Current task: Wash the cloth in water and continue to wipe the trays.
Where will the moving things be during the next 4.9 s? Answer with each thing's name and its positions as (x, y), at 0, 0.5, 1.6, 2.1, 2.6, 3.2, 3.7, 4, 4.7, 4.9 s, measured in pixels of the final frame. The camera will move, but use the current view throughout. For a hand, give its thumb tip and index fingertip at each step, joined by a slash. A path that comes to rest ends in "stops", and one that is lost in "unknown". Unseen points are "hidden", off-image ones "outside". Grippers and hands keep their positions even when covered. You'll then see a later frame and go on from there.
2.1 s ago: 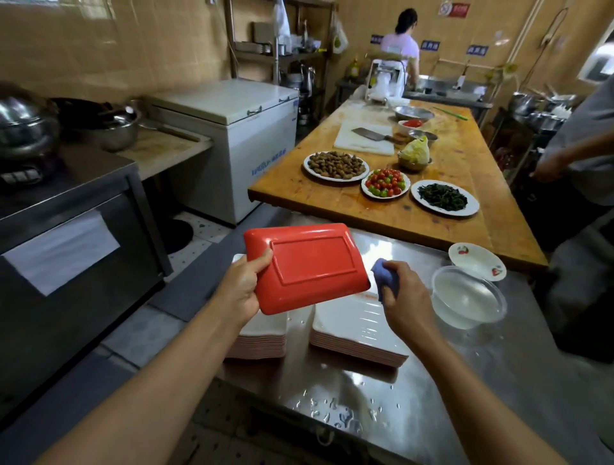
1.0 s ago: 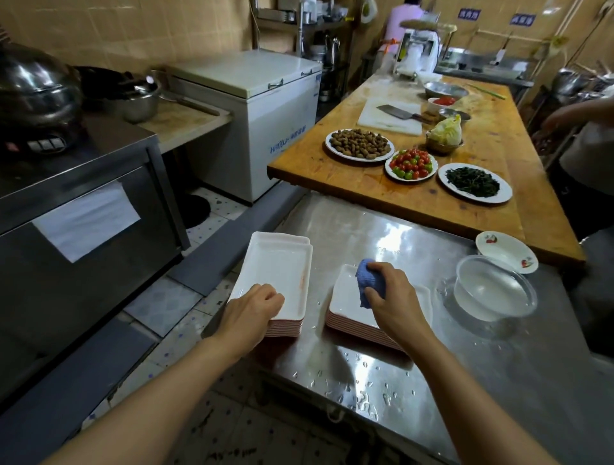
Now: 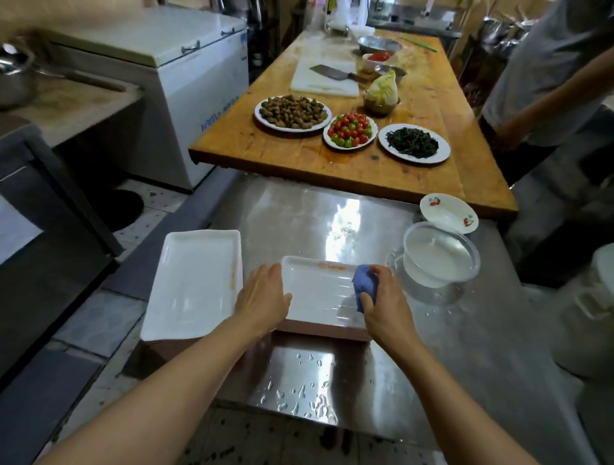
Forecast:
blue cloth: (365, 286) (355, 300) (289, 281) (300, 305) (347, 280) (345, 308) (390, 309) (396, 311) (413, 277) (397, 236)
red and white rectangular tray: (324, 292) (324, 292) (324, 292) (324, 292) (324, 292) (324, 292) (324, 292) (324, 292) (348, 264) (324, 268)
left hand: (289, 289)/(279, 268) (275, 295)/(275, 282) (275, 289)/(284, 274) (281, 289)/(281, 274) (278, 293)/(279, 268) (279, 295)/(278, 273) (320, 304)/(308, 268) (324, 324)/(332, 289) (333, 276)/(331, 267) (313, 265)/(320, 245)
right hand: (364, 293)/(369, 268) (353, 317)/(350, 308) (295, 291)/(289, 283) (304, 317)/(300, 308) (344, 298)/(343, 276) (349, 323)/(340, 314) (407, 325)/(392, 314) (405, 325)/(395, 315) (412, 286)/(413, 277) (393, 248)/(397, 229)

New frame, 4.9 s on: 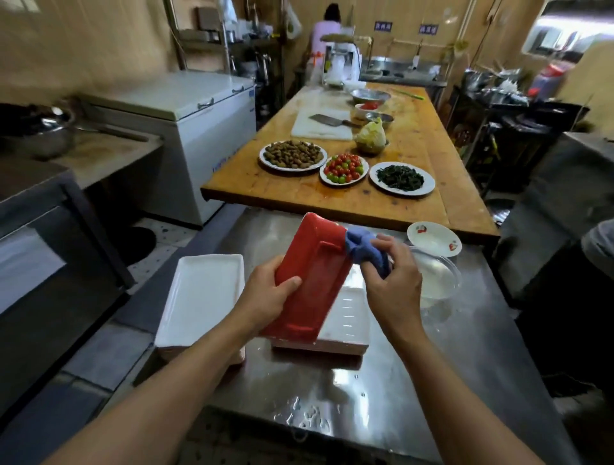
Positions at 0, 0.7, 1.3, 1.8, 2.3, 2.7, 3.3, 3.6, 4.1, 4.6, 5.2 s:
blue cloth: (366, 249) (319, 242) (353, 279) (382, 293) (375, 273) (386, 269) (383, 281) (328, 276) (313, 259) (329, 271) (276, 272)
red and white rectangular tray: (309, 279) (291, 291) (315, 251) (330, 268) (329, 277) (326, 273) (335, 262) (329, 264) (295, 270) (256, 277) (197, 281)
left hand: (299, 276)/(305, 259) (277, 274)/(277, 259) (294, 241)/(288, 229) (304, 248)/(272, 204) (317, 250)/(321, 225) (299, 245)/(302, 233) (305, 243)/(303, 247) (293, 244)/(298, 250) (255, 250)/(265, 255) (205, 263)/(217, 267) (194, 292)/(195, 287)
right hand: (363, 259)/(365, 243) (320, 243)/(320, 218) (349, 278)/(359, 252) (369, 301)/(385, 263) (367, 279)/(371, 245) (382, 272)/(381, 239) (380, 302)/(381, 265) (314, 304)/(316, 272) (307, 269)/(312, 234) (331, 272)/(324, 261) (275, 272)/(273, 252)

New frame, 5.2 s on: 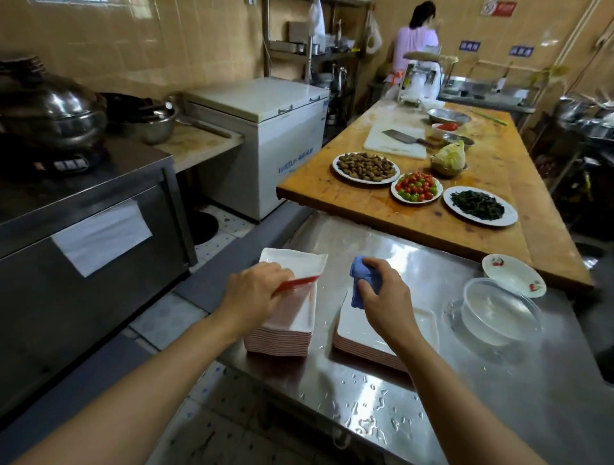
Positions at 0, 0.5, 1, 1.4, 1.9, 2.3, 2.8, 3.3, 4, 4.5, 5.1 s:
blue cloth: (364, 278) (367, 294) (370, 301) (393, 308) (419, 330) (414, 312) (355, 295) (350, 324) (412, 316) (353, 314) (404, 344)
red and white rectangular tray: (291, 272) (284, 292) (283, 286) stops
left hand: (292, 282)/(292, 277) (272, 335)/(279, 326) (293, 341)/(291, 305) (332, 320)/(326, 295) (343, 327)/(343, 300) (334, 335)/(349, 303) (338, 337)/(349, 299) (349, 334)/(344, 307) (336, 338)/(349, 300) (337, 339)/(346, 304) (337, 329)/(349, 303)
right hand: (363, 278)/(362, 259) (365, 294)/(367, 274) (370, 302)/(369, 283) (394, 309)/(392, 288) (419, 344)/(420, 335) (422, 311)/(421, 311) (355, 298)/(357, 293) (350, 335)/(344, 322) (412, 325)/(412, 317) (359, 323)/(349, 308) (415, 356)/(401, 336)

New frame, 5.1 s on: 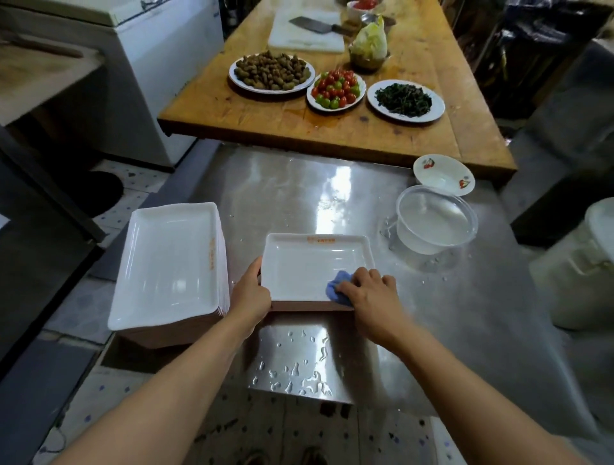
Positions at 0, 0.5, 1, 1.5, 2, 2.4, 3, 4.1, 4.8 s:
blue cloth: (340, 287) (389, 268) (354, 261) (333, 264) (343, 253) (350, 272) (400, 289) (353, 193) (367, 168)
red and white rectangular tray: (316, 268) (316, 268) (316, 268) (316, 268) (316, 268) (316, 268) (316, 268) (309, 259) (318, 255)
left hand: (261, 290)/(271, 254) (327, 292)/(322, 254) (317, 299)/(300, 250) (315, 298)/(292, 247) (315, 296)/(296, 253) (318, 298)/(298, 251) (327, 301)/(332, 265) (290, 233)/(302, 217) (281, 221)/(289, 212)
right hand: (352, 297)/(335, 277) (408, 288)/(390, 282) (372, 276)/(352, 265) (344, 270)/(346, 244) (341, 278)/(334, 259) (360, 286)/(346, 277) (417, 302)/(402, 298) (345, 193)/(358, 147) (356, 173)/(371, 125)

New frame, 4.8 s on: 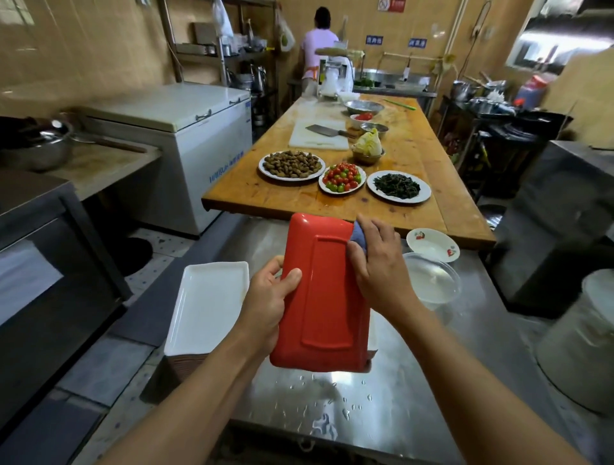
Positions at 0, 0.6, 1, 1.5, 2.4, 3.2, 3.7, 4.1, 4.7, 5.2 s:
blue cloth: (358, 237) (388, 283) (415, 286) (381, 244) (395, 267) (305, 261) (320, 271) (279, 264) (288, 291) (299, 298)
red and white rectangular tray: (326, 292) (335, 265) (349, 278) (344, 278) (333, 258) (308, 274) (253, 279) (203, 266) (215, 310) (219, 302)
left hand: (302, 269)/(307, 264) (307, 250)/(312, 248) (330, 226)/(315, 198) (336, 255)/(340, 230) (302, 241)/(303, 243) (258, 262)/(265, 261) (195, 276)/(204, 276) (177, 275)/(173, 277) (199, 363)/(204, 350) (222, 352)/(216, 329)
right hand: (351, 239)/(359, 211) (363, 284)/(379, 263) (391, 301)/(393, 271) (361, 255)/(380, 225) (388, 286)/(387, 252) (297, 272)/(299, 240) (317, 272)/(308, 269) (272, 258)/(271, 255) (278, 281)/(279, 278) (284, 295)/(295, 279)

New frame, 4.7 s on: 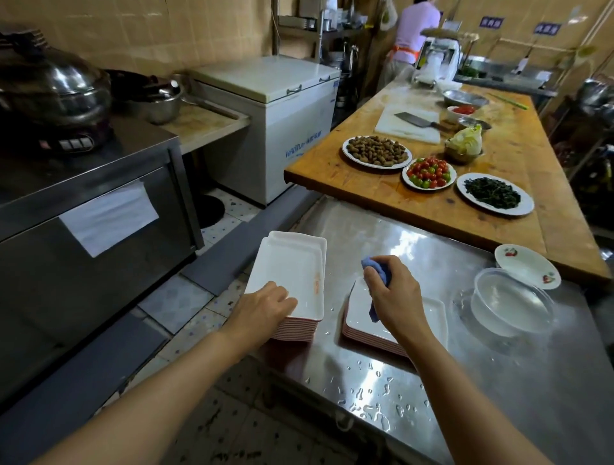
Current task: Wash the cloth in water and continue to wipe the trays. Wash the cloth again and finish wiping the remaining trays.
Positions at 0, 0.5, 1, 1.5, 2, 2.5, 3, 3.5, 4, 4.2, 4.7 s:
blue cloth: (375, 276) (384, 286) (407, 284) (464, 295) (564, 284) (561, 283) (542, 274) (528, 286) (538, 272) (545, 277) (538, 279)
red and white rectangular tray: (288, 277) (290, 271) (288, 260) (288, 260) (288, 260) (288, 260) (288, 260) (288, 260) (288, 260) (288, 260) hidden
left hand: (276, 321)/(283, 311) (295, 316)/(292, 295) (377, 283)/(389, 311) (455, 284)/(462, 295) (578, 275)/(567, 274) (548, 281)/(557, 283) (545, 275)/(540, 270) (533, 282)/(533, 276) (528, 271)/(528, 274) (539, 277)/(543, 281) (543, 278)/(526, 270)
right hand: (368, 264)/(367, 261) (369, 279)/(383, 266) (397, 259)/(407, 258) (467, 280)/(471, 269) (566, 274)/(561, 275) (557, 274)/(550, 266) (539, 265)/(537, 275) (524, 280)/(512, 283) (546, 266)/(537, 253) (545, 266)/(533, 265) (538, 268)/(535, 280)

